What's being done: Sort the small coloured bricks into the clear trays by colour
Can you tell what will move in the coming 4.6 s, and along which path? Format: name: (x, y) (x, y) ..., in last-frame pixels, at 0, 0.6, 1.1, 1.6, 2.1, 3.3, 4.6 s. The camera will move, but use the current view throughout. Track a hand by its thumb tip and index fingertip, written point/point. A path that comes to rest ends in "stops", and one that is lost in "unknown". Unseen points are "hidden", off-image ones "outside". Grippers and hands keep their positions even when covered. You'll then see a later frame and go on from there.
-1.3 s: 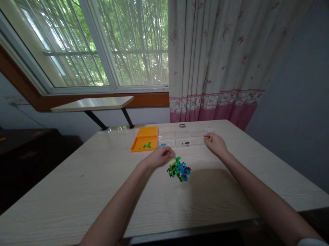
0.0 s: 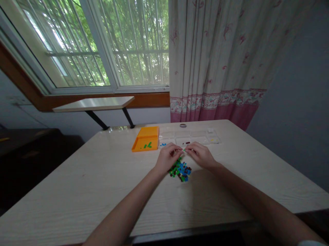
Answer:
small green brick: (183, 150) (173, 143) (161, 143) (151, 144) (143, 144) (143, 144) hidden
small blue brick: hidden hidden hidden hidden hidden (182, 157) (165, 135)
left hand: (182, 152)/(182, 150) (172, 145)/(173, 145) (154, 139)/(154, 139) (146, 141)/(146, 141) (177, 160)/(179, 161) (181, 159)/(181, 159) (163, 138)/(163, 137)
right hand: (187, 151)/(185, 151) (189, 150)/(186, 152) (186, 158)/(186, 160) (186, 163)/(184, 163) (188, 162)/(185, 162) (183, 157)/(183, 157) (187, 163)/(184, 163)

